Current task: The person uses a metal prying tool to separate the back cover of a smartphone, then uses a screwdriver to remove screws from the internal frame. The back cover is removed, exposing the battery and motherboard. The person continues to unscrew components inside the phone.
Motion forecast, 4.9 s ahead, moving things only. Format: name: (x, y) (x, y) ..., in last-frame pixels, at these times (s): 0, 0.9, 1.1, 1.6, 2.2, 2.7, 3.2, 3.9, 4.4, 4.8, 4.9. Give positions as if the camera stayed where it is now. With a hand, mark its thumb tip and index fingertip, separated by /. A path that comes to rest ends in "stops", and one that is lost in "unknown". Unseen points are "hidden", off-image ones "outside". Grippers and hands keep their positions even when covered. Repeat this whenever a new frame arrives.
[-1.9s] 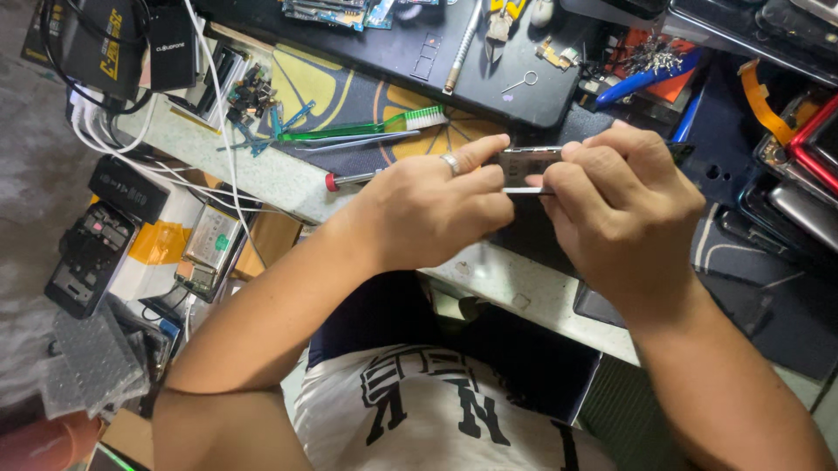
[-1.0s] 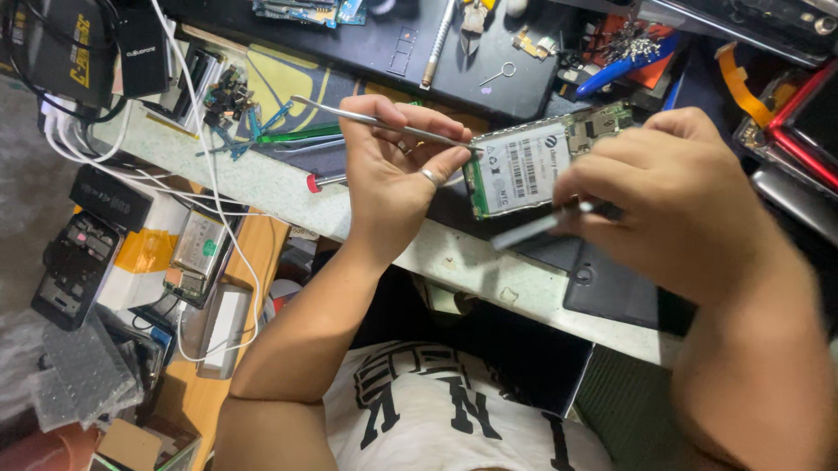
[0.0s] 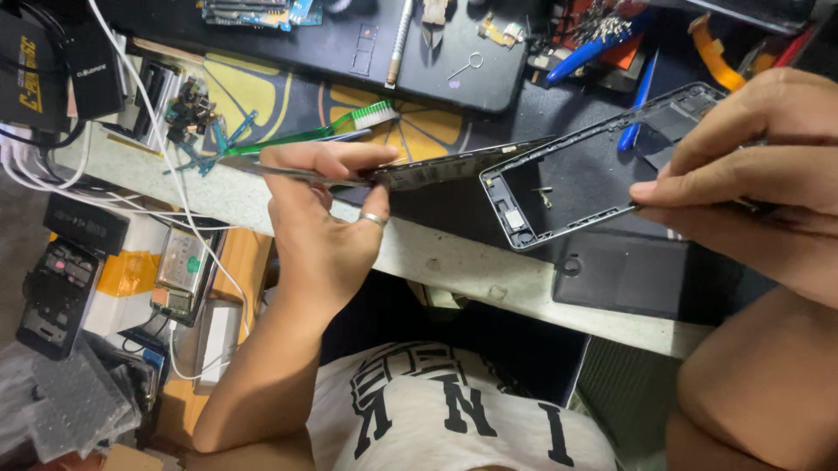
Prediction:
opened smartphone with white battery and motherboard: (456, 166) (421, 141) (483, 176) (497, 198) (436, 217) (448, 209) (455, 202) (458, 202) (453, 204) (443, 202) (449, 205)
black plastic phone frame: (613, 167) (498, 207) stops
thin metal prying tool: (299, 173) (198, 165) (301, 168) (372, 174) (291, 204) (330, 192) (390, 199) (390, 201) (404, 208) (407, 204) (411, 207)
left hand: (389, 180)/(336, 165) (324, 163)/(249, 175) (387, 171)/(331, 165) (433, 181)/(385, 183) (356, 196)/(311, 208) (376, 191)/(342, 205) (383, 212)/(377, 204) (388, 201)/(381, 201) (387, 211)/(387, 203) (389, 208)/(386, 201) (388, 214)/(390, 194)
right hand: (658, 217)/(648, 195) (560, 201)/(551, 196) (604, 169)/(659, 71) (569, 223)/(538, 118) (588, 181)/(582, 160) (565, 191)/(574, 183) (574, 185)/(575, 186) (574, 152)/(580, 126) (302, 125)/(307, 119) (208, 88)/(197, 69) (232, 61)/(234, 58)

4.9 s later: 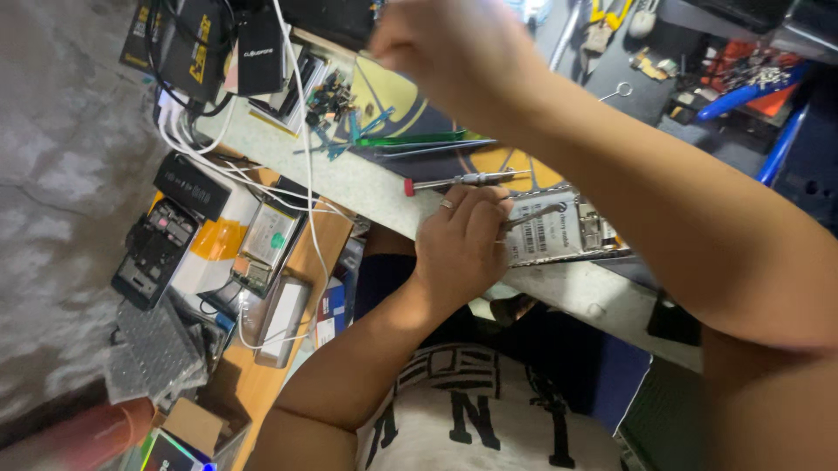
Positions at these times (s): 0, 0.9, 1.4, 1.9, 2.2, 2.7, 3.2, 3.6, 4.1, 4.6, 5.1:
opened smartphone with white battery and motherboard: (563, 225) (566, 220) (564, 220) (571, 222) (567, 221) (612, 222) (599, 222) (597, 221) (615, 237) (655, 167) (661, 204)
thin metal prying tool: (521, 220) (522, 223) (523, 223) (531, 223) (520, 217) (500, 205) (432, 170) (434, 170) (473, 182) (519, 223) (572, 271)
left hand: (492, 223)/(505, 204) (498, 221)/(501, 207) (501, 212)/(498, 218) (508, 210)/(513, 207) (501, 195)/(495, 201) (531, 170)/(506, 197) (485, 171)/(460, 186) (489, 173)/(463, 184) (523, 186)/(509, 164) (554, 214)/(548, 201) (588, 281)/(603, 265)
right hand: (384, 51)/(386, 48) (392, 115)/(383, 111) (379, 106)/(367, 109) (414, 70)/(420, 68) (689, 216)/(723, 95) (668, 269)/(673, 173) (659, 270)/(668, 172) (658, 269)/(666, 176) (690, 253)/(698, 203) (793, 163)/outside (619, 247)/(660, 140)

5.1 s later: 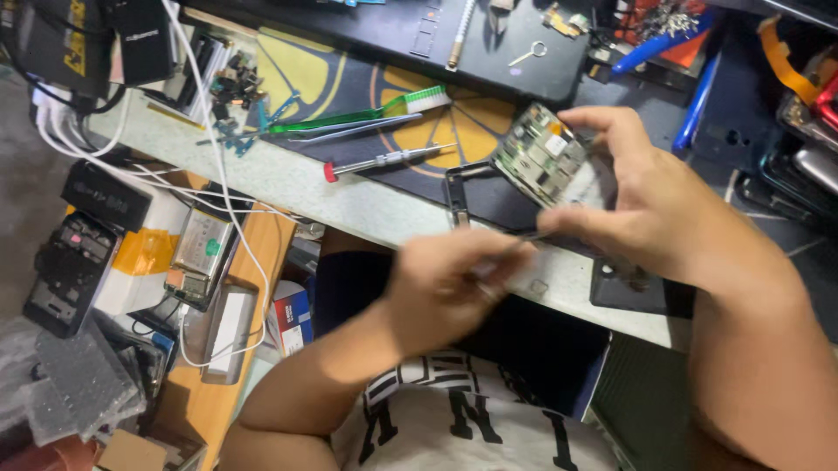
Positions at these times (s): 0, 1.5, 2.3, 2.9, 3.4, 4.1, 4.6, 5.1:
opened smartphone with white battery and motherboard: (576, 186) (548, 212) stops
thin metal prying tool: (498, 259) (351, 171) (450, 160) (389, 159) stops
silver screwdriver with red cap: (386, 160) (386, 160) (386, 160) (410, 141) (419, 141) (504, 149) (497, 91) hidden
left hand: (514, 267)/(522, 250) (394, 178)/(394, 152) (439, 179)/(445, 168) (404, 168)/(416, 142) (414, 158)/(426, 137) (491, 178)/(495, 154) (497, 124)/(482, 86) (527, 150)/(533, 112)
right hand: (544, 231)/(570, 126) (563, 254)/(564, 170) (588, 186)/(574, 187) (599, 176)/(565, 172) (563, 191)/(570, 166) (572, 163)/(582, 153) (551, 275)/(538, 180) (562, 261)/(542, 179)

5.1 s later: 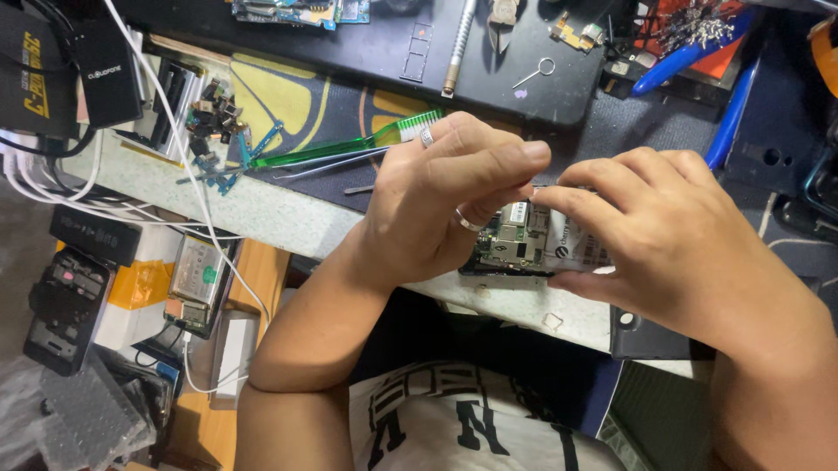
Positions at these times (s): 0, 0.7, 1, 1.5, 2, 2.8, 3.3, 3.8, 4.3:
left hand: (526, 176)/(534, 145) (498, 167)/(543, 130) (530, 153)/(530, 114) (515, 159)/(553, 122) (514, 175)/(563, 150) (530, 182)/(558, 154) (528, 186)/(563, 161) (534, 178)/(550, 158) (544, 184)/(551, 147)

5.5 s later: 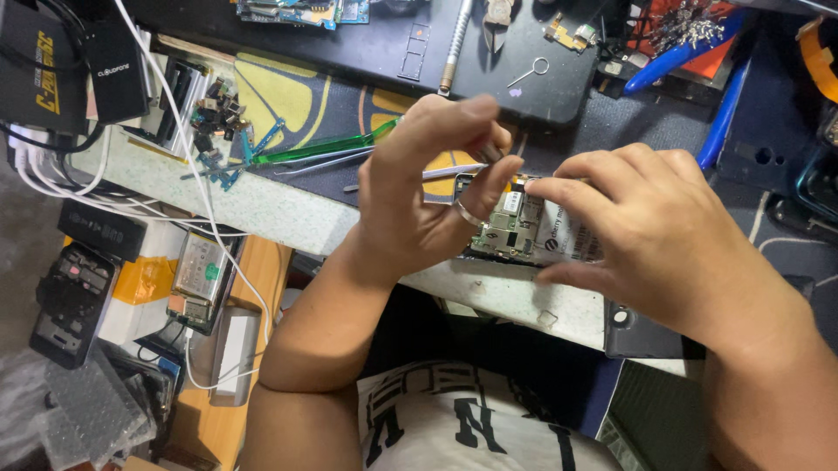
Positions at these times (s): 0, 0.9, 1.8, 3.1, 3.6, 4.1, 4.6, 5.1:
silver screwdriver with red cap: (487, 149) (470, 141) hidden hidden hidden hidden hidden hidden
left hand: (520, 167)/(484, 98) (506, 170)/(449, 86) (498, 163)/(503, 121) (516, 168)/(508, 118) (506, 169)/(509, 135) (507, 162)/(515, 127) (500, 160)/(513, 133) (497, 162)/(515, 132)
right hand: (546, 277)/(538, 187) (543, 239)/(550, 167) (545, 269)/(532, 173) (546, 272)/(527, 177) (545, 270)/(535, 179) stops

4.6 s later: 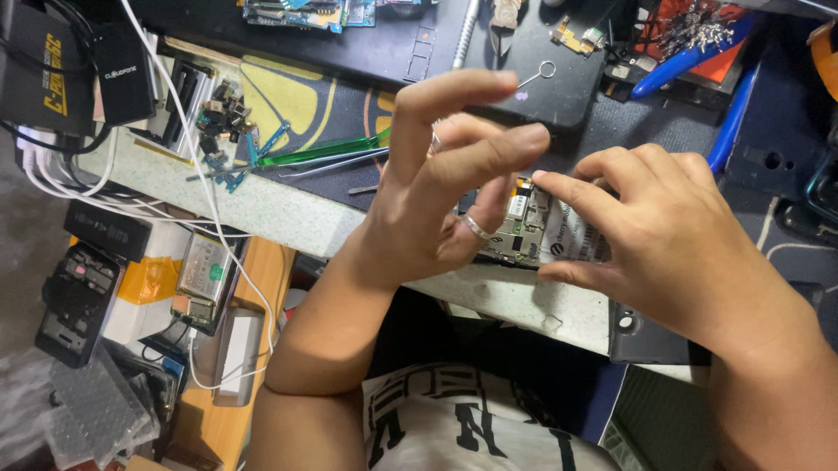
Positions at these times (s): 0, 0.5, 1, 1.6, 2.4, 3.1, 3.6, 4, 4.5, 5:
opened smartphone with white battery and motherboard: (553, 228) (553, 228) (553, 228) (553, 228) (553, 228) (553, 228) (566, 218) (564, 211) stops
silver screwdriver with red cap: hidden hidden hidden hidden (485, 149) (495, 142) (478, 158) (464, 183) (490, 223) hidden
left hand: (509, 164)/(524, 138) (506, 165)/(526, 137) (513, 167)/(527, 134) (516, 164)/(516, 125) (524, 185)/(444, 87) (525, 165)/(468, 81) (508, 176)/(486, 105) (478, 202)/(457, 141) (496, 228)/(494, 192) (508, 236)/(512, 207)
right hand: (551, 276)/(542, 177) (550, 276)/(541, 176) (551, 276)/(542, 178) (549, 276)/(541, 179) (562, 212)/(574, 196) (570, 279)/(570, 177) (567, 264)/(573, 168) (566, 265)/(572, 168) stops

